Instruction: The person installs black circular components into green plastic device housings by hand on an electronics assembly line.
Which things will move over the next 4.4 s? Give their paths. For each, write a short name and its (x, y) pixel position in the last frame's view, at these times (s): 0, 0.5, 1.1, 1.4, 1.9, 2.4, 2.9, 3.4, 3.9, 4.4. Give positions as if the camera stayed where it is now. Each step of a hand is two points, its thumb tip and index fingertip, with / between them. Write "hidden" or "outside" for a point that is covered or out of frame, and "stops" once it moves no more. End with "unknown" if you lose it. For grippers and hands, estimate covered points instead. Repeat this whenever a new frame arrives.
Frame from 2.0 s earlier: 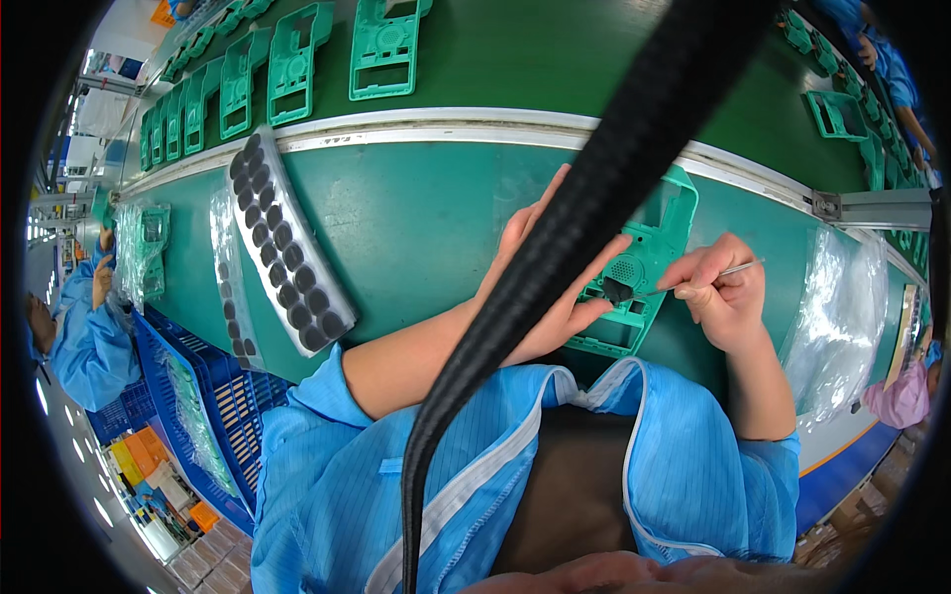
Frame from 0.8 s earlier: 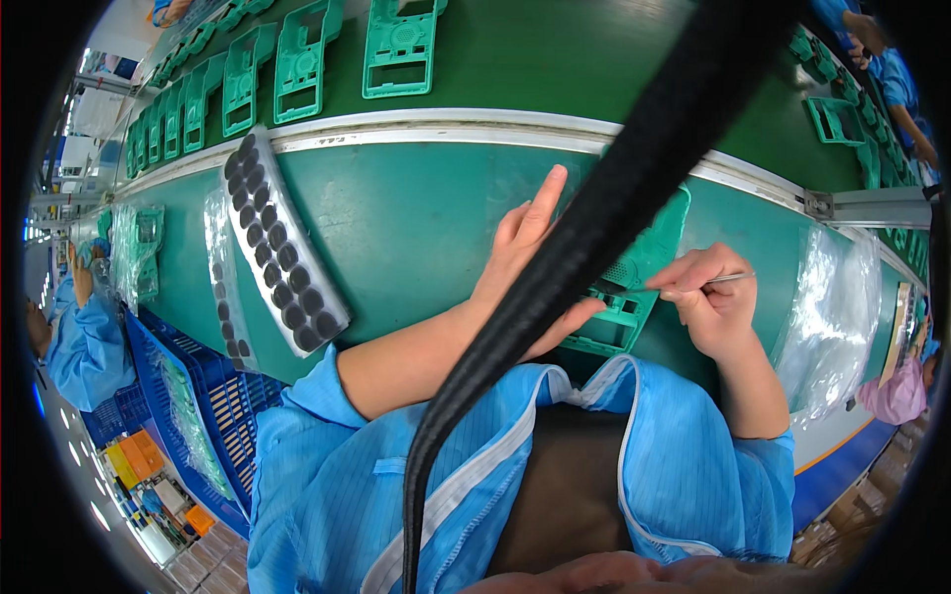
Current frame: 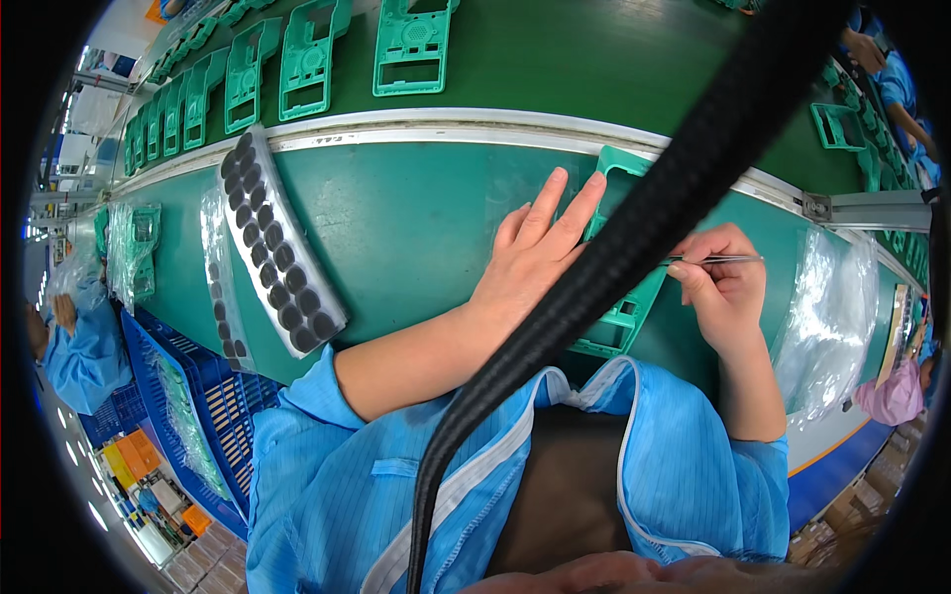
green plastic housing: (630, 290) (630, 290) (629, 255) stops
metal tweezers: (713, 260) (709, 244) (692, 306) (696, 295) (682, 284) (664, 329) (688, 280) (688, 265) (684, 265) (718, 268)
black circular pad: hidden hidden (613, 281) (614, 279) (608, 277) (607, 282) (614, 295) (617, 282) (613, 279) (652, 274)
left hand: (582, 299)/(610, 247) (582, 300)/(611, 250) (595, 288)/(601, 279) (591, 281)/(597, 275) (599, 303)/(610, 270) (598, 325)/(621, 268) (599, 328)/(621, 270) (595, 324)/(616, 260) (594, 295)/(593, 280) (587, 289)/(600, 263)
right hand: (678, 263)/(690, 259) (668, 255)/(681, 253) (662, 299)/(679, 301) (673, 295)/(690, 293) (657, 289)/(662, 291) (650, 316)/(653, 324) (671, 280)/(682, 282) (676, 267)/(695, 261) (677, 265)/(697, 258) (718, 264)/(737, 259)

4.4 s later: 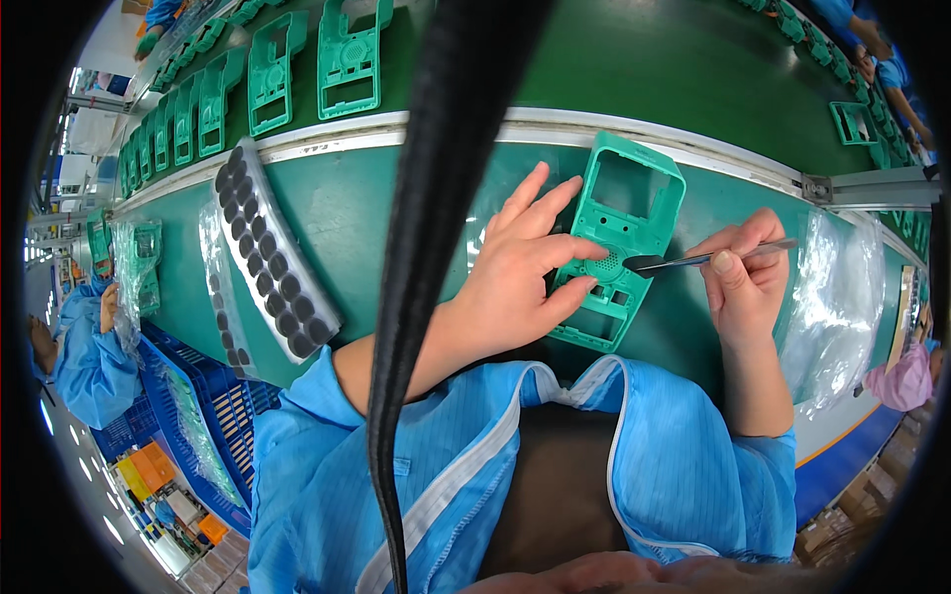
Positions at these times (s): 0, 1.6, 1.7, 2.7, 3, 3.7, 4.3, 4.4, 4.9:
metal tweezers: (713, 257) (677, 252) stops
black circular pad: (643, 266) (606, 266) stops
left hand: (578, 284)/(591, 257) (575, 289)/(603, 226) (575, 289)/(604, 226) (570, 292)/(583, 280) (572, 292)/(581, 277) (571, 291)/(577, 275) stops
right hand: (712, 253)/(733, 247) (659, 255)/(677, 249) stops

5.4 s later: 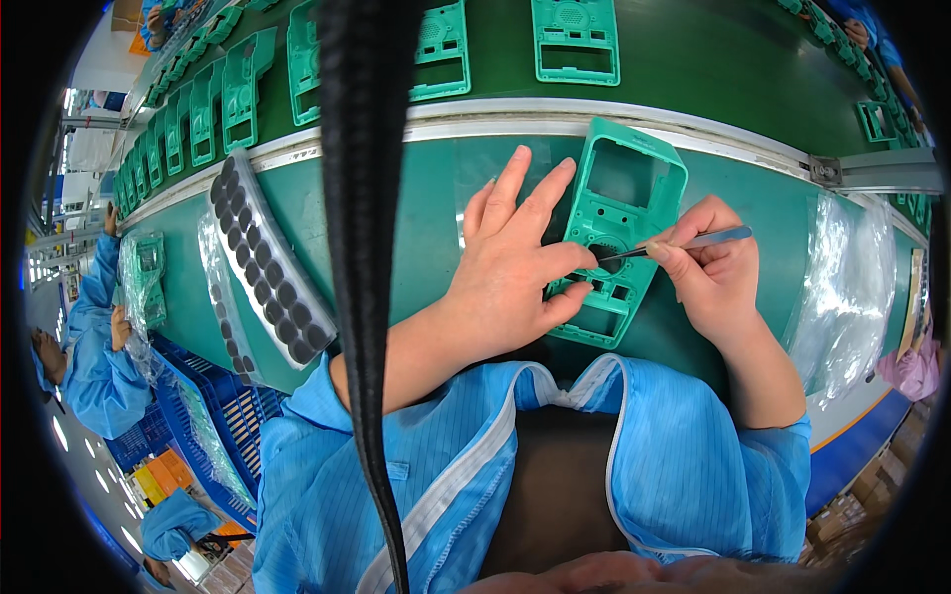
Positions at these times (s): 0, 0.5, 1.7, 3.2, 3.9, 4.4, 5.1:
metal tweezers: (676, 245) (675, 245) (674, 244) (675, 250) (672, 289) (704, 277) (691, 258)
right hand: (655, 249)/(675, 242) (654, 247)/(673, 243) (655, 244)/(674, 240) (653, 251)/(671, 249) (649, 284)/(670, 286) (685, 277)/(706, 278) (672, 260)/(688, 257)

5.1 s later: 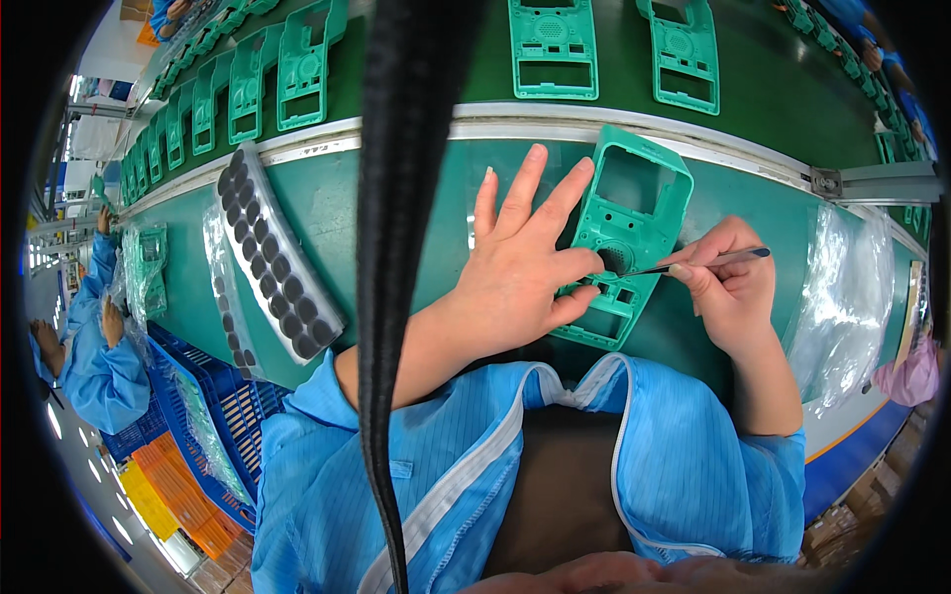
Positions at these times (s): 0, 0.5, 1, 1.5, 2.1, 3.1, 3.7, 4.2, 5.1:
metal tweezers: (695, 264) (697, 255) (700, 258) (696, 259) (699, 260) (702, 266) (724, 263) (706, 275) (722, 271)
right hand: (677, 265)/(693, 264) (683, 257)/(703, 252) (684, 259)/(702, 256) (681, 259)/(699, 256) (684, 261)/(702, 257) (681, 262)/(695, 265) (702, 256)/(720, 261) (684, 267)/(701, 273) (694, 263)/(710, 270)

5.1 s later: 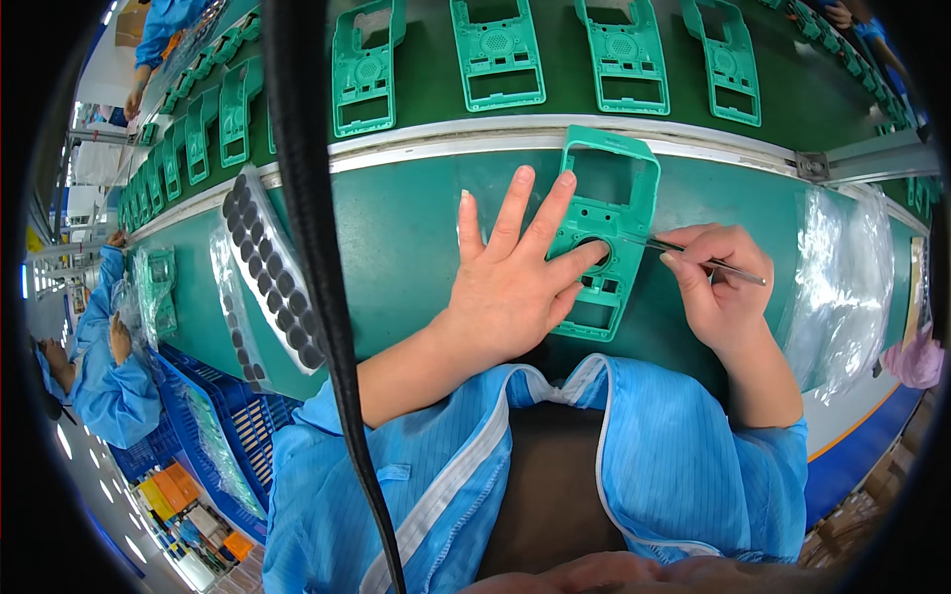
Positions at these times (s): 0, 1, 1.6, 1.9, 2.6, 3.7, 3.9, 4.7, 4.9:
green plastic housing: (602, 233) (601, 233) (592, 233) (693, 177) (789, 59) (784, 74) stops
metal tweezers: (697, 260) (673, 258) (612, 271) (723, 218) (821, 58) (769, 88) (733, 67) (551, 208) (554, 205)
black circular pad: (596, 251) (595, 250) (584, 238) (687, 163) hidden hidden hidden hidden hidden
clear sheet of black pads: (463, 226) (463, 226) (463, 226) (463, 226) (463, 226) (463, 226) (463, 226) (477, 277) (476, 253)
left hand: (564, 285)/(597, 257) (570, 285)/(586, 248) (561, 274)/(594, 257) (561, 278)/(573, 222) (549, 274)/(558, 199) (534, 274)/(539, 210) (528, 271)/(528, 207) (479, 229)/(451, 154) (471, 224)/(399, 149)
right hand: (669, 254)/(684, 259) (655, 261)/(662, 262) (597, 301)/(627, 287) (698, 221)/(697, 224) (805, 75)/(811, 72) (763, 100)/(768, 93) (733, 80)/(735, 59) (557, 191)/(551, 200) (559, 205)/(553, 195)

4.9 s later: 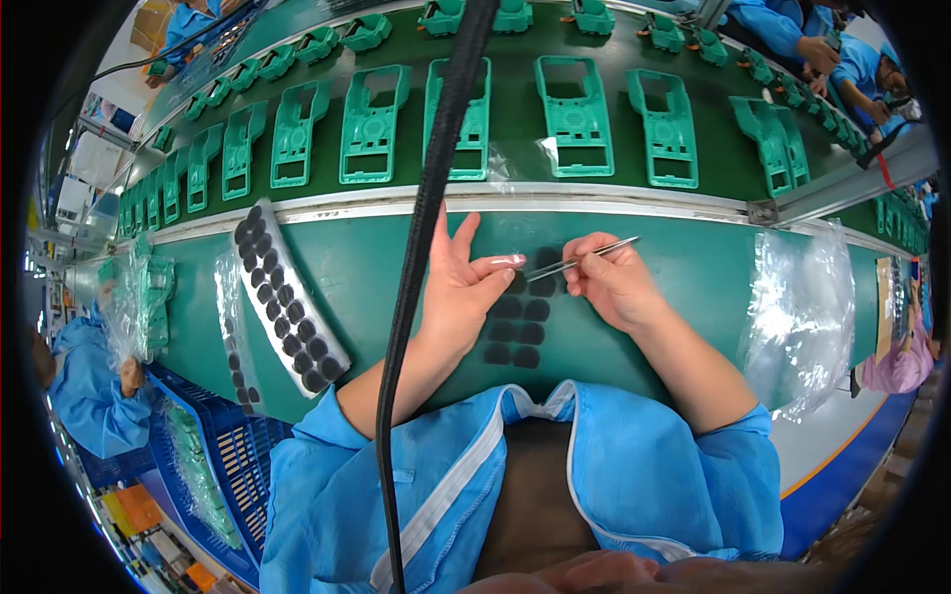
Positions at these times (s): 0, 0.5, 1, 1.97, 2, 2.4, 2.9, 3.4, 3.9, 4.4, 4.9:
metal tweezers: (581, 258) (585, 261) (590, 259) (711, 164) (719, 163) (701, 151) (711, 188) (641, 276) (611, 288) (604, 282) (602, 279)
clear sheet of black pads: (520, 297) (517, 315) (513, 310) (484, 315) (486, 314) (435, 307) stops
black circular pad: hidden (536, 300) (529, 306) (686, 180) (692, 175) (682, 175) (694, 204) (585, 315) (551, 316) (546, 312) (544, 311)
green plastic housing: (664, 128) (664, 128) (664, 128) (664, 128) (664, 128) (670, 130) (672, 157) (552, 297) (547, 296) (546, 291) hidden
left hand: (508, 274)/(443, 201) (517, 281)/(535, 263) (517, 288)/(534, 267) (482, 274)/(470, 222) (480, 273)/(467, 219) (429, 278)/(374, 217) (543, 310)/(541, 243) (524, 323)/(503, 253) (517, 333)/(529, 281) (514, 330)/(528, 282) unknown
right hand: (586, 258)/(580, 250) (578, 266)/(579, 256) (578, 270)/(590, 253) (718, 156)/(710, 147) (721, 149)/(711, 141) (696, 141)/(697, 149) (703, 168)/(705, 175) (630, 273)/(630, 274) (597, 289)/(610, 285) (585, 288)/(601, 281) (580, 287)/(595, 284)

